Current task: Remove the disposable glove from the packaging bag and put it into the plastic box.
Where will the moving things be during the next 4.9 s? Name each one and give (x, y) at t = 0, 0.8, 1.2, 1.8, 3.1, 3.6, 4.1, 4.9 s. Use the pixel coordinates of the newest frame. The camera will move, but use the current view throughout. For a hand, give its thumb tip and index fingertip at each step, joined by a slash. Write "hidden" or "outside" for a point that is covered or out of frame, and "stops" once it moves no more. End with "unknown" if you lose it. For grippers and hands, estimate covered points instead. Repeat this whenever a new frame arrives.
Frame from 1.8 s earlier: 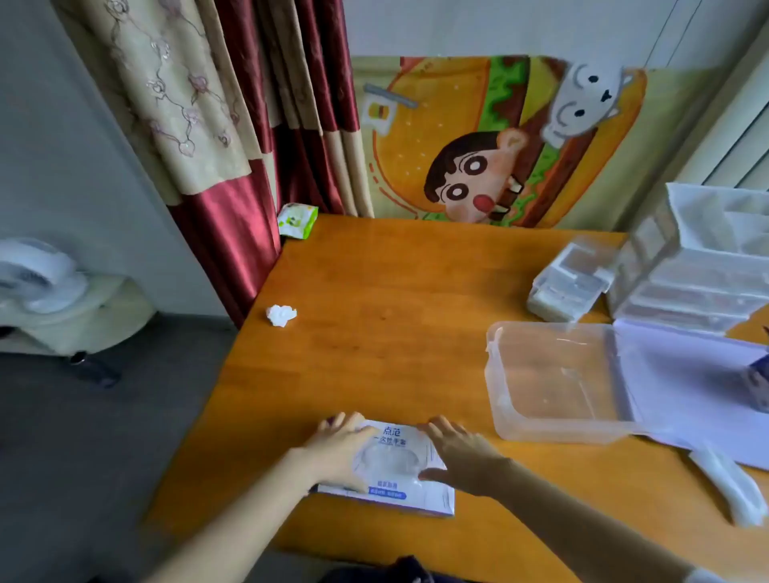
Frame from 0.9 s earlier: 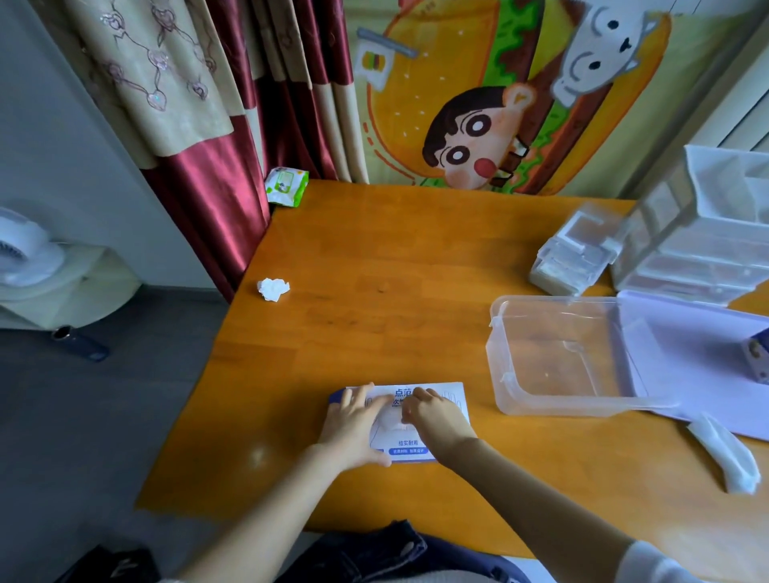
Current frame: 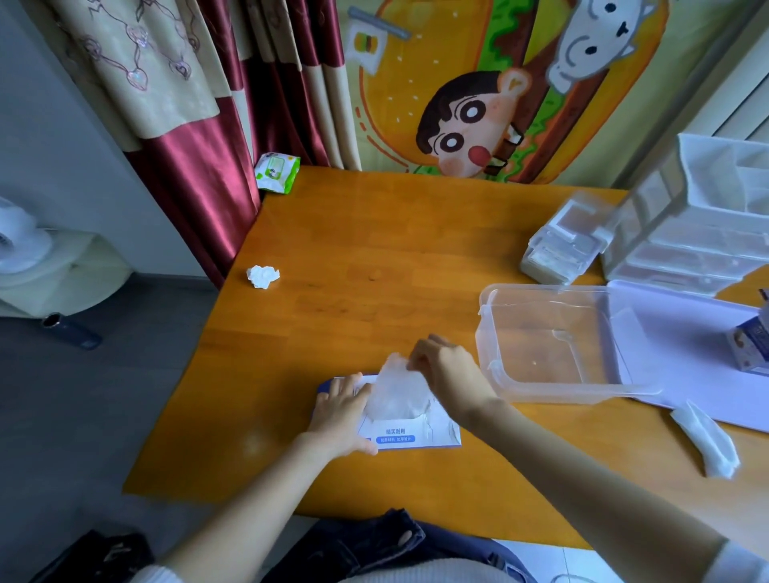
white and blue glove package: (387, 415) (386, 384) (372, 382) stops
clear disposable glove: (398, 389) (465, 388) (483, 403) (538, 352) (514, 378) (502, 386) (514, 381) (514, 381)
left hand: (382, 442)/(373, 378) (392, 415)/(369, 363) (511, 373)/(496, 308) (516, 289)/(524, 295) (498, 372)/(504, 351) (468, 396)/(488, 349) (420, 355)/(435, 332) (386, 404)/(370, 344)
right hand: (417, 357)/(412, 362) (518, 366)/(507, 374) (502, 364)/(497, 368) (577, 314)/(609, 335) (534, 370)/(520, 349) (536, 404)/(511, 358) (493, 359)/(470, 334) (399, 364)/(391, 365)

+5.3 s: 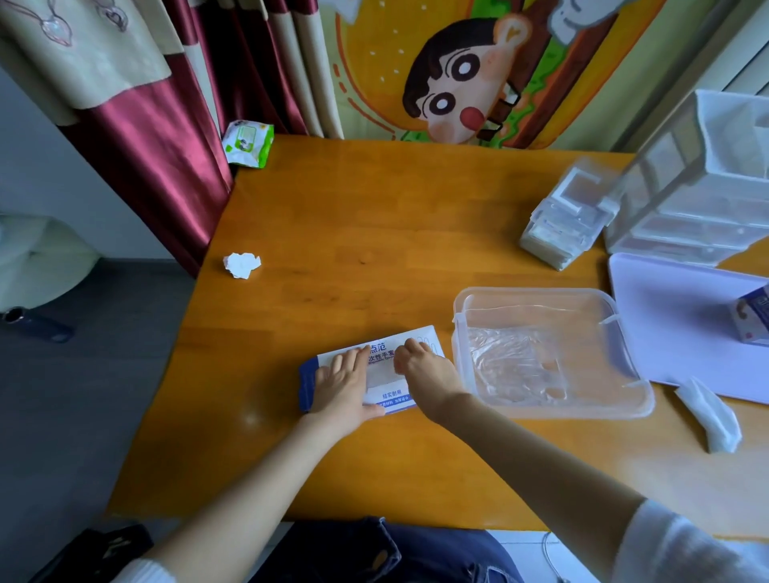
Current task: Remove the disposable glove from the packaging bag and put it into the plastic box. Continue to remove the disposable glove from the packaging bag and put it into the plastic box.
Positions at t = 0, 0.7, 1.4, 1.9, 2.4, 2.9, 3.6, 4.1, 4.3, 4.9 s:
clear disposable glove: (387, 370) (402, 367) (385, 377) (451, 317) (509, 351) (527, 329) (622, 282) (522, 346) (507, 359) (502, 374)
left hand: (386, 398)/(367, 336) (387, 405)/(368, 343) (386, 405)/(366, 345) (382, 399)/(374, 342) (488, 322)/(495, 326) (487, 331)/(495, 338) (542, 267)/(557, 275) (481, 344)/(492, 349) (464, 358)/(469, 355) (471, 400)/(488, 339)
right hand: (415, 367)/(396, 352) (426, 331)/(421, 337) (408, 357)/(379, 359) (472, 294)/(471, 293) (523, 313)/(530, 294) (545, 311)/(541, 322) (657, 269)/(657, 259) (551, 353)/(518, 347) (552, 378)/(518, 370) (510, 372)/(512, 327)

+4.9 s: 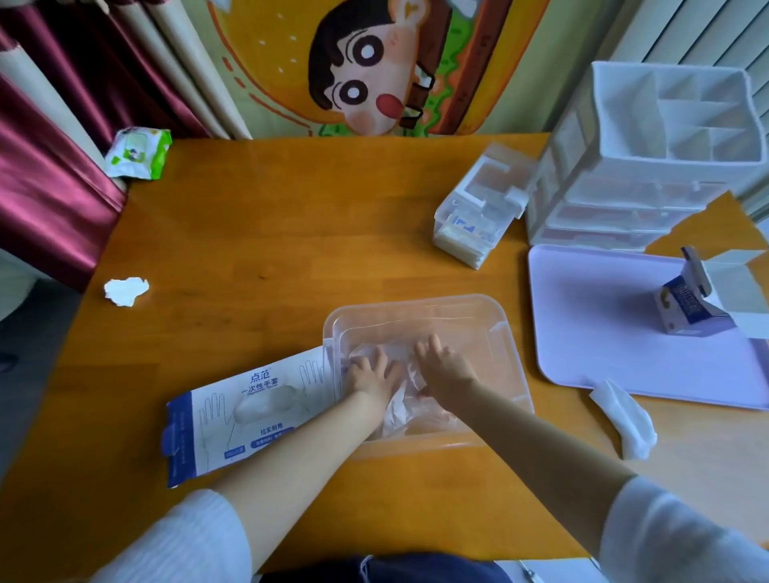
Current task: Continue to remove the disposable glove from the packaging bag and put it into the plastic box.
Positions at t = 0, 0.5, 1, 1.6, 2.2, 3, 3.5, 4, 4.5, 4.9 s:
white and blue glove package: (255, 411) (255, 411) (250, 408) (256, 408) (256, 407) (255, 408) (256, 413) (262, 420) (256, 418) (225, 433)
left hand: (374, 421)/(394, 352) (383, 365)/(397, 339) (252, 429)/(242, 376) (256, 441)/(246, 375) (257, 440)/(246, 376) (255, 444)/(246, 382) (257, 450)/(250, 385) (260, 453)/(248, 392) (257, 435)/(255, 383) (251, 373)/(249, 373)
right hand: (416, 387)/(420, 337) (416, 357)/(411, 326) (271, 411)/(253, 389) (277, 395)/(265, 384) (280, 395)/(267, 392) (273, 397)/(268, 401) (284, 408)/(276, 405) (277, 368)/(283, 365) (276, 385)/(283, 363) (262, 398)/(269, 353)

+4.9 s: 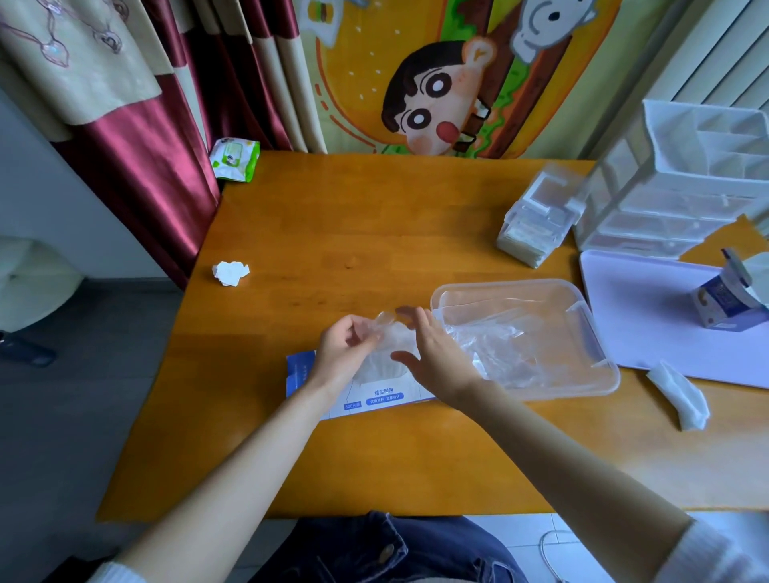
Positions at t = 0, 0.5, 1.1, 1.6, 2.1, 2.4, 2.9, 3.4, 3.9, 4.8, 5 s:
clear disposable glove: (387, 346) (402, 331) (478, 319) (538, 310) (556, 309) (532, 324) (518, 335) (503, 351) (491, 358) (510, 347) (510, 347)
left hand: (383, 329)/(378, 330) (404, 370)/(401, 333) (411, 363)/(401, 335) (562, 336)/(532, 268) (539, 256)/(563, 248) (492, 288)/(501, 286) (472, 314)/(460, 318) (460, 351)/(480, 331) (454, 371)/(466, 338) (388, 374)/(370, 331) (388, 392)/(366, 338)
right hand: (392, 351)/(395, 314) (404, 333)/(410, 333) (485, 259)/(500, 274) (536, 239)/(530, 248) (586, 274)/(541, 287) (558, 306)/(564, 326) (543, 315)/(537, 317) (513, 328)/(511, 318) (508, 373)/(495, 325) (412, 331)/(419, 309) (399, 331)/(422, 320)

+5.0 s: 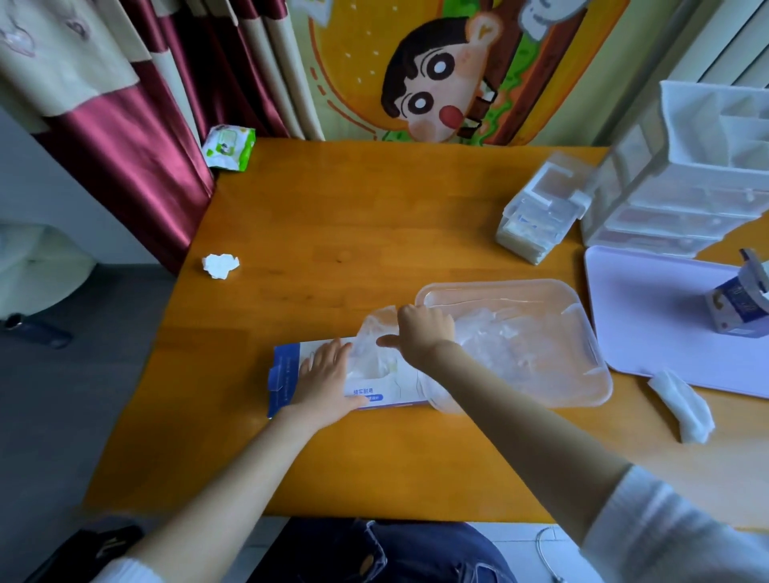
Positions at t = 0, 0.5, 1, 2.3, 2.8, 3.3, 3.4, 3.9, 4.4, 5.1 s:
clear disposable glove: (376, 340) (385, 345) (448, 282) (502, 336) (486, 354) (471, 349) (469, 356) (470, 360) (486, 356) (486, 356)
left hand: (370, 393)/(350, 336) (373, 393)/(354, 338) (411, 352)/(384, 287) (456, 293)/(456, 302) (427, 381)/(444, 350) (443, 362)/(441, 348) (447, 360)/(445, 340) (448, 381)/(464, 345) (397, 326)/(403, 305) (356, 396)/(341, 344)
right hand: (380, 332)/(406, 320) (403, 313)/(412, 323) (457, 262)/(465, 252) (523, 306)/(531, 329) (504, 318)/(522, 323) (495, 342)/(481, 331) (493, 353)/(478, 337) (500, 374)/(492, 324) (451, 332)/(442, 306) (374, 374)/(360, 351)

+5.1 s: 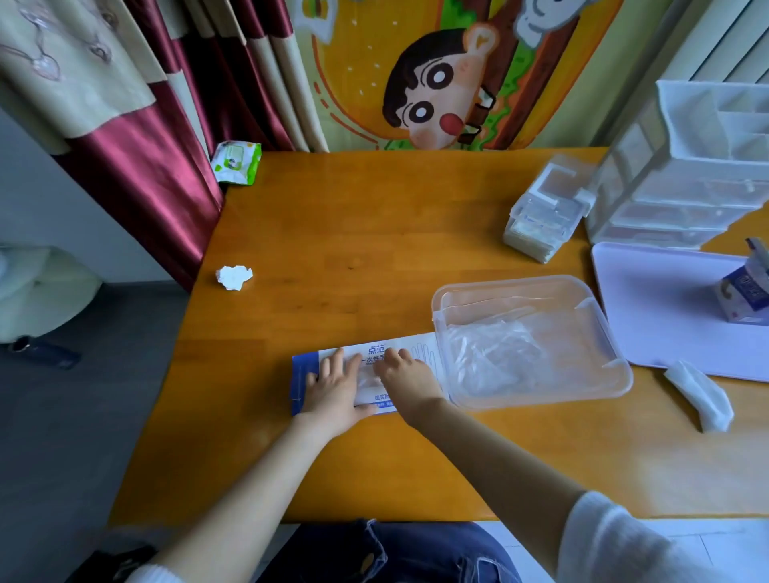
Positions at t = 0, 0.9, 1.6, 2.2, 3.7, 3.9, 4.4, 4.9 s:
clear disposable glove: hidden (380, 371) (389, 360) (412, 329) (542, 340) (532, 334) (532, 308) (500, 348)
left hand: (377, 399)/(359, 348) (379, 399)/(360, 347) (378, 400)/(360, 349) (378, 403)/(359, 352) (502, 286)/(488, 297) (500, 272)/(495, 280) (479, 329)/(488, 336) (464, 364)/(466, 362)
right hand: (394, 376)/(379, 354) (400, 358)/(399, 353) (410, 329)/(404, 333) (438, 286)/(448, 297) (561, 282)/(566, 263) (559, 296)/(555, 273) (564, 320)/(552, 331) (540, 368)/(519, 364)

